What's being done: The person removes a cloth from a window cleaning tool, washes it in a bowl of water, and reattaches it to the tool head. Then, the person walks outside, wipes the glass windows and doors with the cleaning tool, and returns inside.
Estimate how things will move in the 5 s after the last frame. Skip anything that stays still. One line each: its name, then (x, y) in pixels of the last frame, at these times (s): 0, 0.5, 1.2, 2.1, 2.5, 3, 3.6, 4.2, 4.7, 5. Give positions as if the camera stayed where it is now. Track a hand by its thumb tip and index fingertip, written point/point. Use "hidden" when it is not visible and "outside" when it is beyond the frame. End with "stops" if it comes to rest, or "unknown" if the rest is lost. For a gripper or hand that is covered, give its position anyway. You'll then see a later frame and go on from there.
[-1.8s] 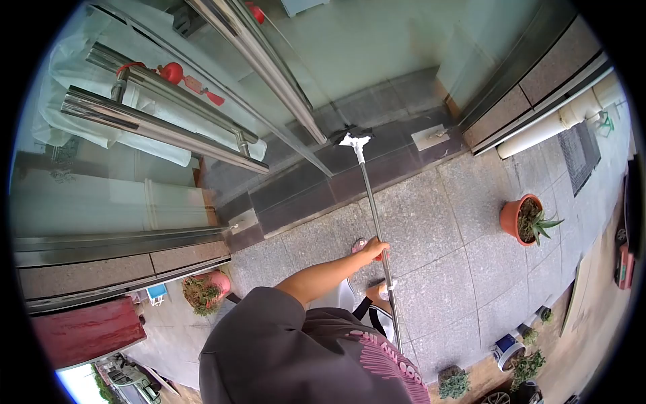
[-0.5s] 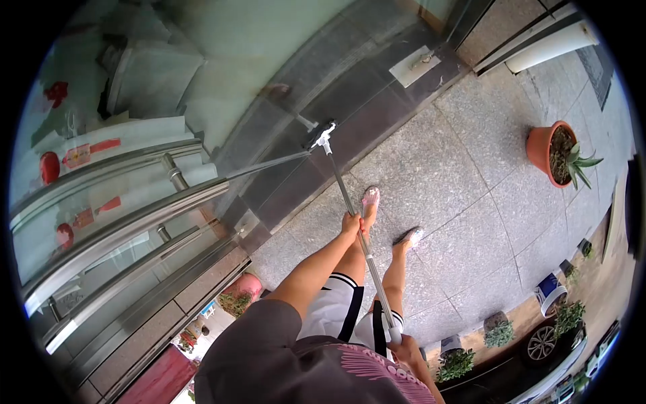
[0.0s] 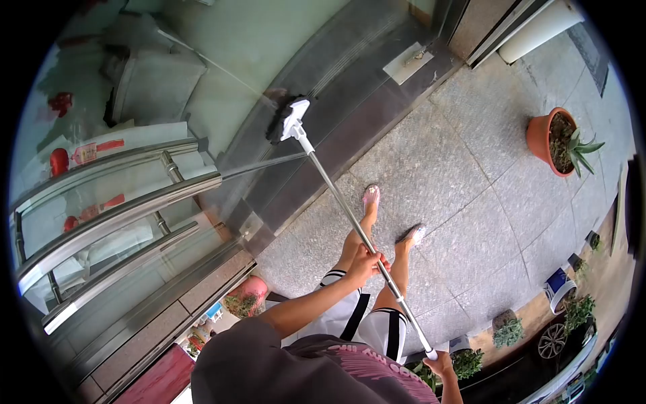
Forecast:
long-handled window mop with white head and dark cloth: (348, 212) (363, 203) (342, 175) (395, 148) (389, 128) (378, 71) (426, 123) (377, 35) (443, 105) (442, 101)
left hand: (379, 253)/(375, 249) (388, 245)/(386, 240) (404, 258)/(401, 253) (394, 152)/(392, 159) (437, 197)/(432, 198) (489, 171)/(485, 162) (427, 134)/(423, 138) (497, 127)/(493, 116) (444, 111)/(440, 114) (441, 108)/(436, 110)
right hand: (423, 359)/(427, 359) (416, 368)/(419, 363) (422, 358)/(425, 356) (409, 279)/(411, 280) (420, 341)/(423, 339) (435, 314)/(438, 312) (437, 270)/(439, 272) (446, 274)/(449, 276) (443, 246)/(444, 250) (444, 230)/(444, 235)

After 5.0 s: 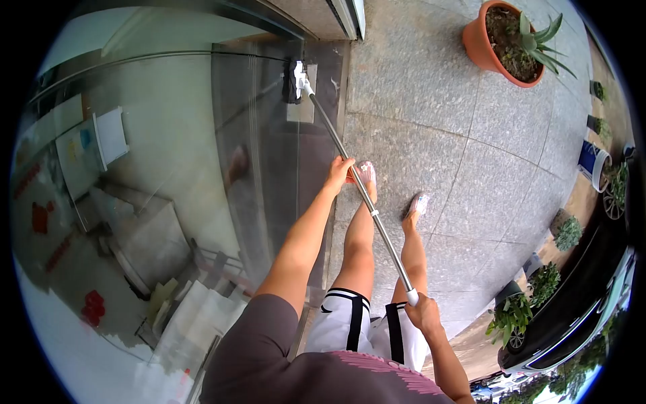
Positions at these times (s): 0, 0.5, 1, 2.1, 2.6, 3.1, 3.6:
long-handled window mop with white head and dark cloth: (346, 162) (350, 250) (345, 287) (343, 303) (337, 356) (306, 394) outside
left hand: (353, 160)/(351, 164) (352, 241)/(353, 242) (348, 276)/(349, 276) (342, 285)/(344, 286) (350, 359)/(348, 356) outside outside
right hand: (411, 305)/(416, 303) (417, 332)/(422, 327) (408, 348)/(412, 345) (391, 354)/(395, 347) (423, 382)/(427, 377) (419, 388)/(422, 382) outside

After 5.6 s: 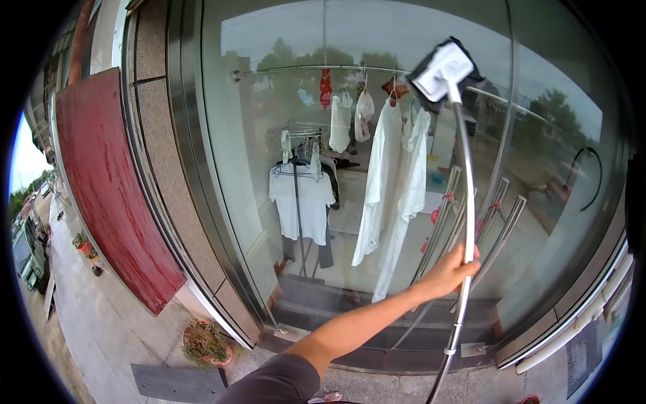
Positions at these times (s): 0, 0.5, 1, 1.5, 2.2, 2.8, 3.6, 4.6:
long-handled window mop with white head and dark cloth: hidden (328, 221) (413, 251) (347, 272) (286, 296) (407, 313) (426, 341) (412, 365)

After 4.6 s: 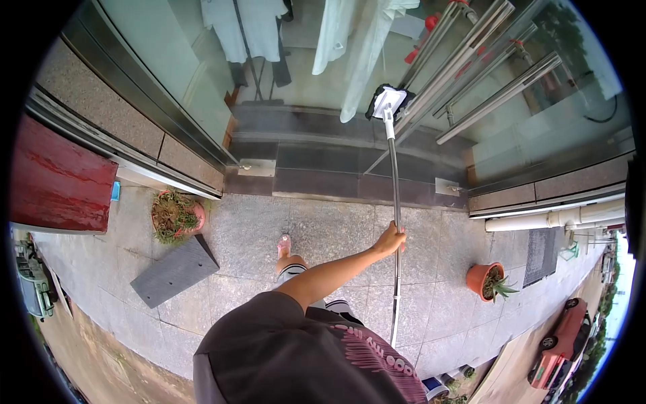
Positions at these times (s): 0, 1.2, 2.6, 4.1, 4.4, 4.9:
long-handled window mop with white head and dark cloth: (397, 207) (370, 217) (270, 211) (323, 221) (351, 221) (274, 230)
left hand: (404, 236)/(401, 231) (374, 233)/(374, 232) (254, 197)/(254, 198) (327, 228)/(326, 228) (354, 228)/(353, 226) (262, 215)/(262, 217)
right hand: (388, 364)/(393, 367) (363, 359)/(369, 361) (324, 269)/(327, 268) (341, 311)/(343, 312) (324, 305)/(326, 308) (303, 288)/(307, 287)

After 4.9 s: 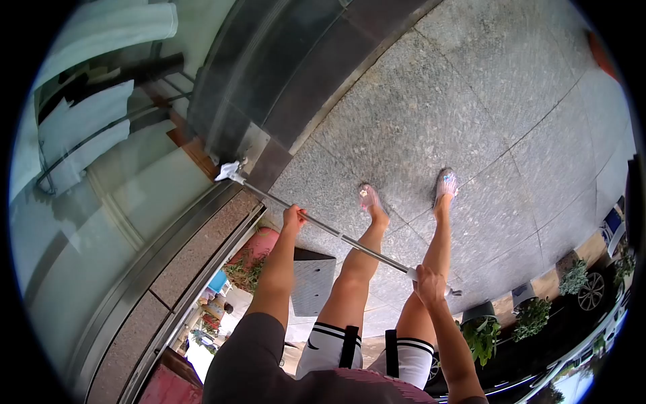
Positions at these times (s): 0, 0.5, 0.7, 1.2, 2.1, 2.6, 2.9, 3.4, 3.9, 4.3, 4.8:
long-handled window mop with white head and dark cloth: (318, 224) (374, 166) (410, 123) (357, 158) (398, 132) (497, 81) (509, 73) (481, 39) hidden (461, 58) outside
left hand: (297, 206)/(299, 208) (368, 154)/(368, 157) (416, 117)/(415, 119) (367, 161)/(365, 161) (410, 137)/(408, 136) (482, 65)/(476, 62) (489, 55)/(479, 48) (485, 49)/(478, 46) unknown
right hand: (417, 277)/(421, 273) (470, 261)/(474, 263) (471, 262)/(474, 264) (440, 275)/(445, 276) (469, 292)/(474, 296) (514, 278)/(519, 282) (531, 271)/(535, 274) (540, 253)/(545, 254) (566, 112)/(572, 116) (530, 285)/(536, 278) (553, 81)/(557, 86)

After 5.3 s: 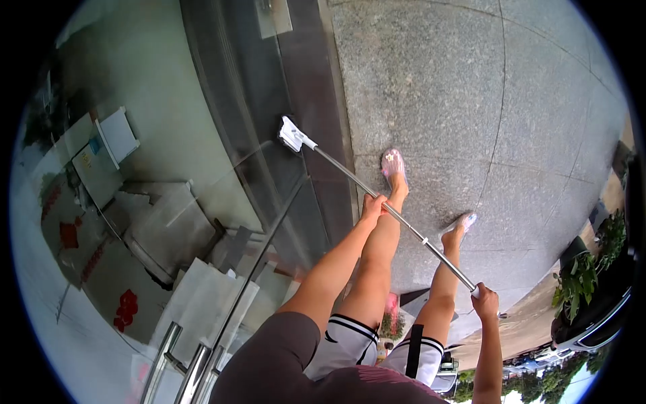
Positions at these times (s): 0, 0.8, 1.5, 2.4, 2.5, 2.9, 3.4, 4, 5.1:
long-handled window mop with white head and dark cloth: (371, 192) (336, 250) (280, 107) (154, 141) (215, 178) (357, 327) hidden hidden hidden
left hand: (385, 195)/(383, 196) (384, 275)/(379, 273) (302, 122)/(296, 116) (143, 238)/(148, 216) (233, 321)/(233, 305) (390, 357)/(386, 356) unknown
right hand: (474, 292)/(478, 288) (479, 321)/(480, 319) (423, 292)/(429, 283) (425, 343)/(436, 333) (450, 343)/(458, 336) (536, 342)/(536, 341) (494, 402)/(510, 391) (510, 399)/(534, 379) unknown

